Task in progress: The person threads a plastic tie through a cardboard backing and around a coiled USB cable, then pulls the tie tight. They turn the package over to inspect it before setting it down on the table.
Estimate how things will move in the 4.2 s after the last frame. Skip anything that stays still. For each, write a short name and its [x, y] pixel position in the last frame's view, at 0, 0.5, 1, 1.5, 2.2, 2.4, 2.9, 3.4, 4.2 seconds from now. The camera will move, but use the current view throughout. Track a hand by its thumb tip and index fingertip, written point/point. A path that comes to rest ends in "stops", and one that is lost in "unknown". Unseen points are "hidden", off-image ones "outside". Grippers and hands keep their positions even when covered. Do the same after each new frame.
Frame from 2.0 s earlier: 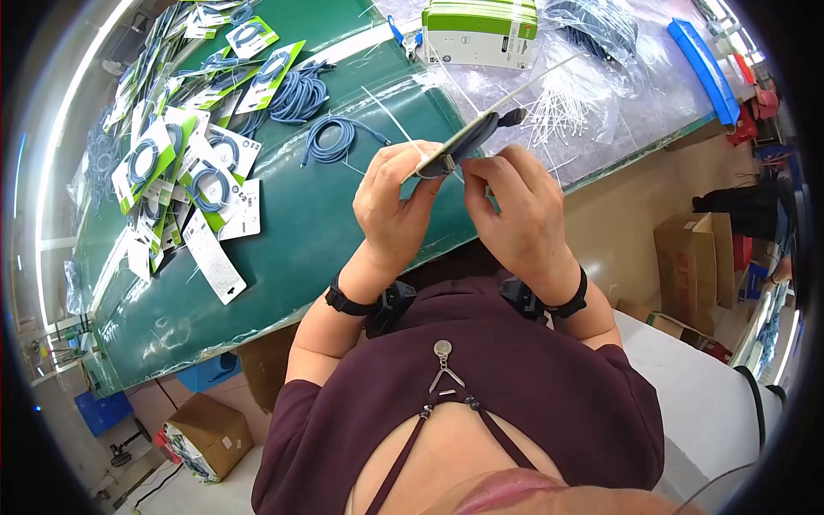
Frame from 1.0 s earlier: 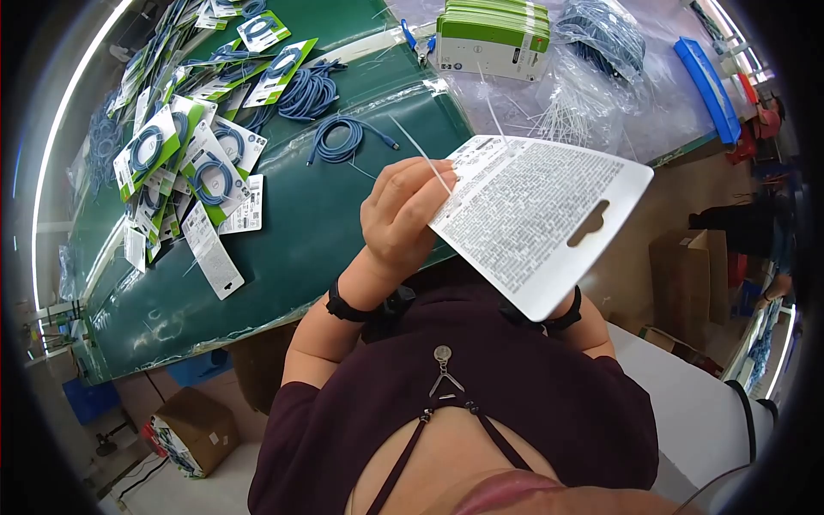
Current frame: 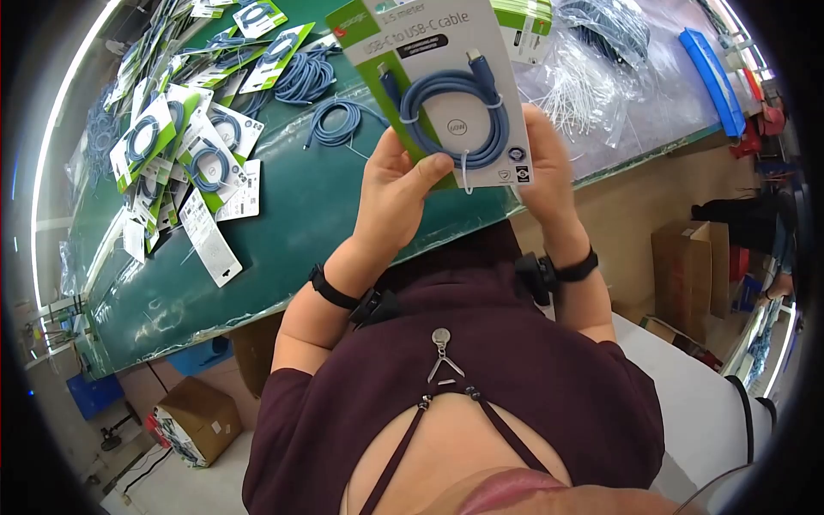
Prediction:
backing card with tied blue USB cable: [444, 97] [443, 104] [426, 100] [430, 105] [427, 103] [425, 106] [429, 115] [321, 104] [295, 71]
left hand: [443, 150]/[429, 114] [444, 159]/[435, 120] [428, 148]/[428, 121] [427, 141]/[428, 118] [434, 158]/[409, 119] [430, 162]/[392, 115] [430, 164]/[395, 124] [307, 145]/[299, 132] [299, 124]/[294, 106]
right hand: [501, 148]/[513, 121] [467, 144]/[481, 97] [462, 149]/[456, 127] [465, 158]/[457, 141] [454, 159]/[452, 137] [452, 162]/[451, 140] [448, 160]/[445, 142] [459, 160]/[451, 144] [368, 117]/[351, 107]

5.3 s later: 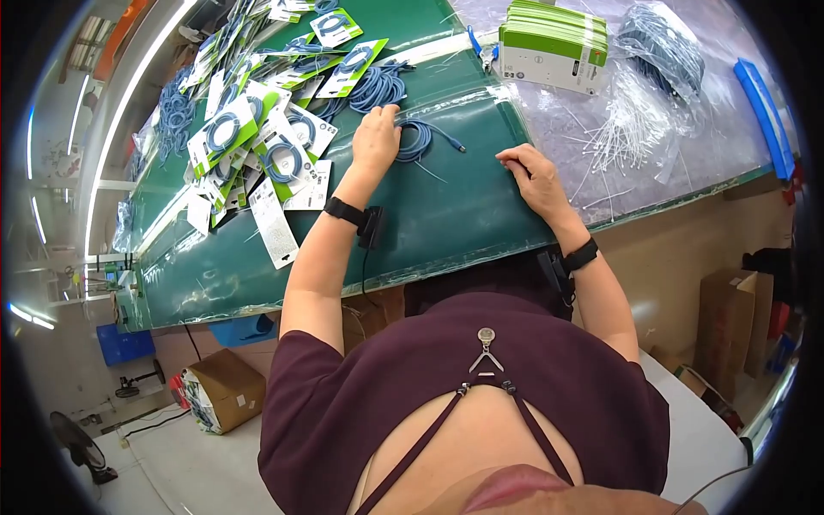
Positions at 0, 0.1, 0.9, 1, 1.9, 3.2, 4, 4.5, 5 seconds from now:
coiled blue USB cable: [412, 140] [424, 138] [532, 128] [542, 127] [586, 100] [534, 128] [551, 134] [518, 142] [486, 146]
green and white backing card: hidden hidden hidden hidden hidden [511, 96] [512, 117] [514, 137] [506, 135]
left hand: [399, 129]/[397, 121] [408, 129]/[406, 124] [481, 150]/[484, 145] [486, 149]/[488, 144] [533, 144]/[531, 138] [505, 152]/[506, 149] [505, 144]/[505, 154] [493, 153]/[509, 158] [490, 157]/[505, 152]
right hand: [512, 163]/[504, 157] [512, 162]/[504, 157] [502, 167]/[508, 145] [515, 160]/[514, 143] [543, 154]/[538, 139] [555, 77]/[549, 68] [523, 141]/[517, 77] [511, 162]/[507, 98] [503, 171]/[492, 114]

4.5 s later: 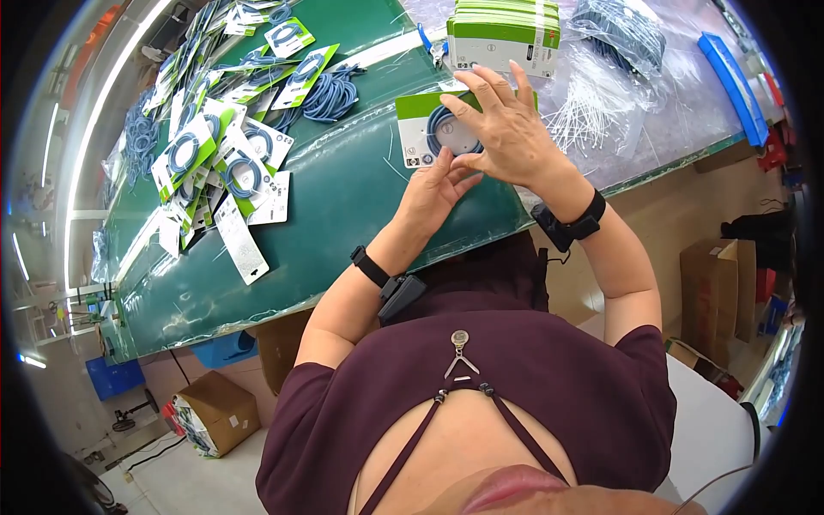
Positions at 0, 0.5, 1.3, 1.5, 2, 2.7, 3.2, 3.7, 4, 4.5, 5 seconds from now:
coiled blue USB cable: [451, 130] [441, 135] [449, 147] [454, 149] [451, 144] [438, 142] [457, 111] [465, 91] [431, 86] [412, 105] [451, 96]
green and white backing card: [463, 129] [455, 127] [451, 140] [456, 141] [453, 147] [446, 143] [480, 106] [492, 82] [442, 76] [432, 74] [484, 88]
white plastic tie: hidden hidden hidden hidden hidden hidden [582, 150] [517, 134] [479, 133] [471, 134] [479, 147]
left hand: [445, 147]/[462, 151] [442, 151]/[457, 145] [439, 155]/[447, 145] [447, 160]/[450, 144] [456, 167]/[451, 144] [441, 157]/[432, 137] [448, 123]/[461, 117] [450, 107]/[476, 103] [425, 109]/[440, 102] [413, 117]/[432, 105] [441, 113]/[469, 101]
right hand: [463, 154]/[452, 90] [456, 163]/[438, 107] [488, 172]/[470, 122] [487, 174]/[475, 156] [474, 173]/[470, 162] [559, 154]/[569, 153] [565, 140]/[571, 139] [533, 140]/[535, 137] [514, 142]/[514, 138] [503, 143]/[502, 136] [499, 137]/[501, 132]

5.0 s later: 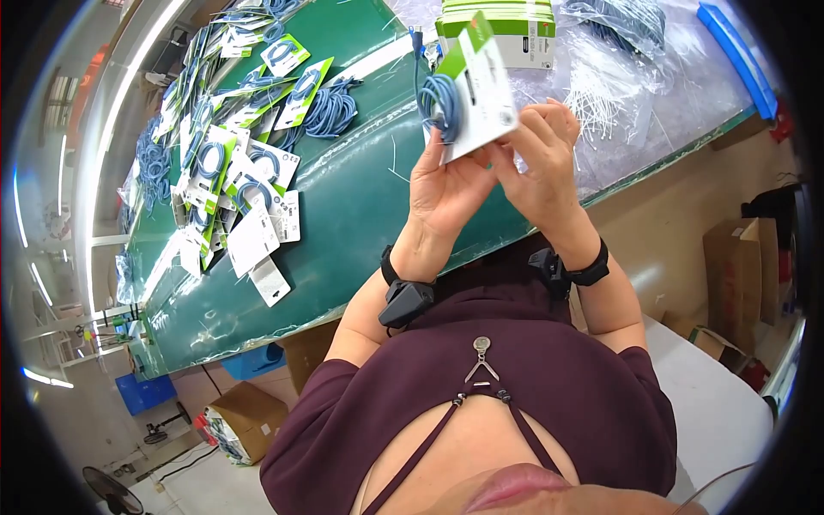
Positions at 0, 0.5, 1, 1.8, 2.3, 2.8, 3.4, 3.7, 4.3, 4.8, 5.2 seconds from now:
coiled blue USB cable: [439, 106] [477, 121] [484, 128] hidden hidden hidden hidden [491, 120] [476, 111] stops
green and white backing card: [472, 93] [503, 121] [486, 125] [539, 176] [567, 210] [562, 212] [549, 207] [485, 114] [473, 107] stops
white plastic tie: [472, 158] [482, 169] [491, 180] hidden hidden hidden hidden [514, 153] [488, 132] [487, 131] hidden
left hand: [430, 126]/[459, 109] [465, 143]/[484, 134] [481, 149]/[476, 131] [511, 187]/[512, 155] [513, 204]/[533, 196] [512, 203]/[530, 196] [502, 195]/[516, 177] [483, 148]/[474, 130] [474, 135]/[462, 110] [473, 133]/[458, 108] [475, 136]/[465, 118]
right hand: [493, 144]/[494, 139] [509, 158]/[509, 133] [513, 195]/[505, 182] [520, 209]/[527, 196] [514, 208]/[521, 189] [513, 211]/[523, 187] [510, 208]/[522, 178] [525, 162]/[536, 151] [509, 137]/[504, 127] [504, 140]/[499, 130] [501, 141]/[497, 130]

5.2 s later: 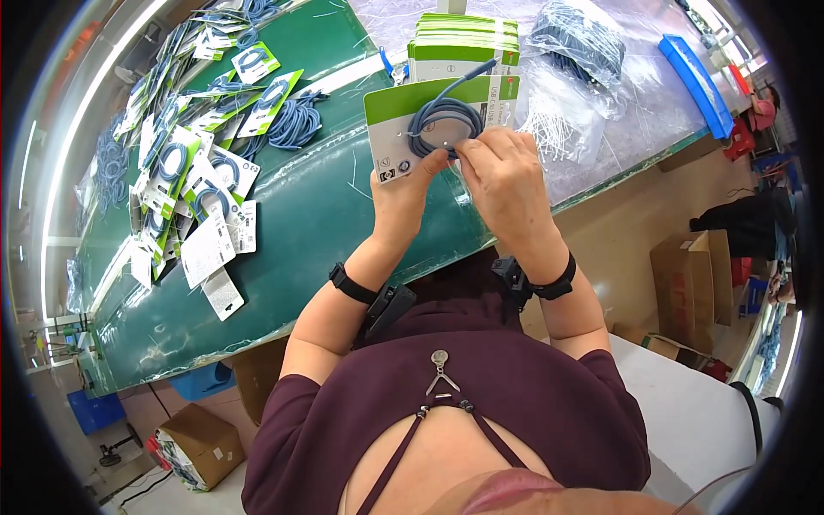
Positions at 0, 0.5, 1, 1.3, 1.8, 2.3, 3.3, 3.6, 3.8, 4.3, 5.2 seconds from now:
coiled blue USB cable: [445, 130] hidden hidden hidden [456, 162] [451, 155] [402, 140] [437, 174] [441, 187] [489, 154] [453, 164]
green and white backing card: [440, 125] [475, 163] [497, 185] [490, 193] [467, 158] [456, 148] [411, 136] [438, 169] [440, 181] [478, 148] [445, 155]
left hand: [442, 151]/[433, 134] [451, 178]/[447, 150] [463, 199]/[464, 175] [454, 200]/[457, 179] [441, 190]/[437, 160] [440, 185]/[438, 158] [391, 169]/[393, 148] [387, 184]/[403, 161] [404, 186]/[416, 173] [462, 163]/[462, 154] [425, 162]/[432, 150]
right hand: [466, 156]/[464, 146] [462, 177]/[472, 160] [478, 198]/[482, 175] [540, 151]/[538, 134] [489, 186]/[486, 167] [467, 186]/[473, 147] [440, 172]/[429, 175] [483, 153]/[466, 152] [480, 151]/[471, 142] [487, 200]/[515, 127] [454, 188]/[461, 136]

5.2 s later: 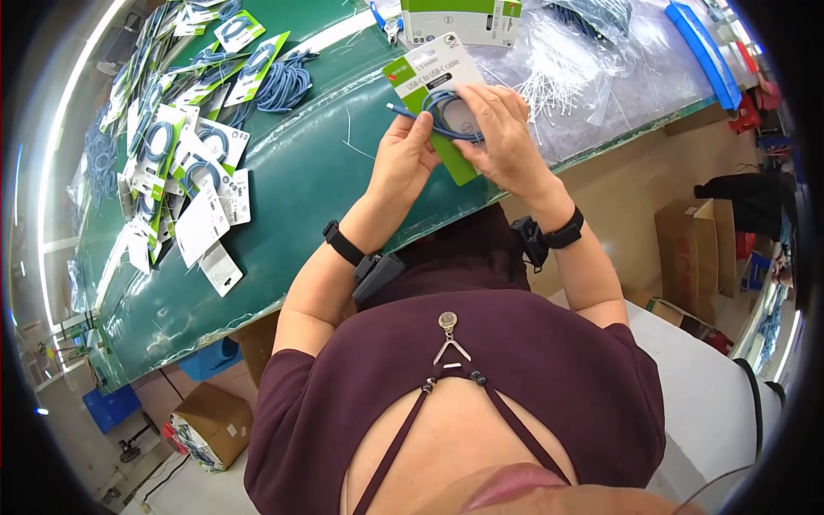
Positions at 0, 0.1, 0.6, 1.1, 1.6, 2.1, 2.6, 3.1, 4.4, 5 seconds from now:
coiled blue USB cable: [455, 115] [459, 111] [466, 112] [471, 115] [473, 133] [474, 140] [459, 147] [465, 149] stops
green and white backing card: [445, 106] [444, 105] [449, 102] [457, 114] [458, 129] [452, 131] [452, 145] [473, 150] stops
left hand: [424, 114]/[431, 101] [424, 111]/[429, 98] [426, 126]/[429, 112] [440, 133]/[439, 119] [449, 147]/[441, 126] [448, 152]/[441, 132] [427, 122]/[420, 105] [451, 134]/[441, 128] [455, 134]/[450, 125] [456, 134]/[455, 107]
right hand: [457, 140]/[463, 84] [468, 133]/[478, 80] [461, 141]/[461, 122] [471, 144]/[465, 125] [478, 115]/[468, 94] [477, 123]/[469, 110] [471, 125]/[465, 119] [471, 125]/[460, 118] [479, 122]/[472, 113] [474, 132]/[463, 122]

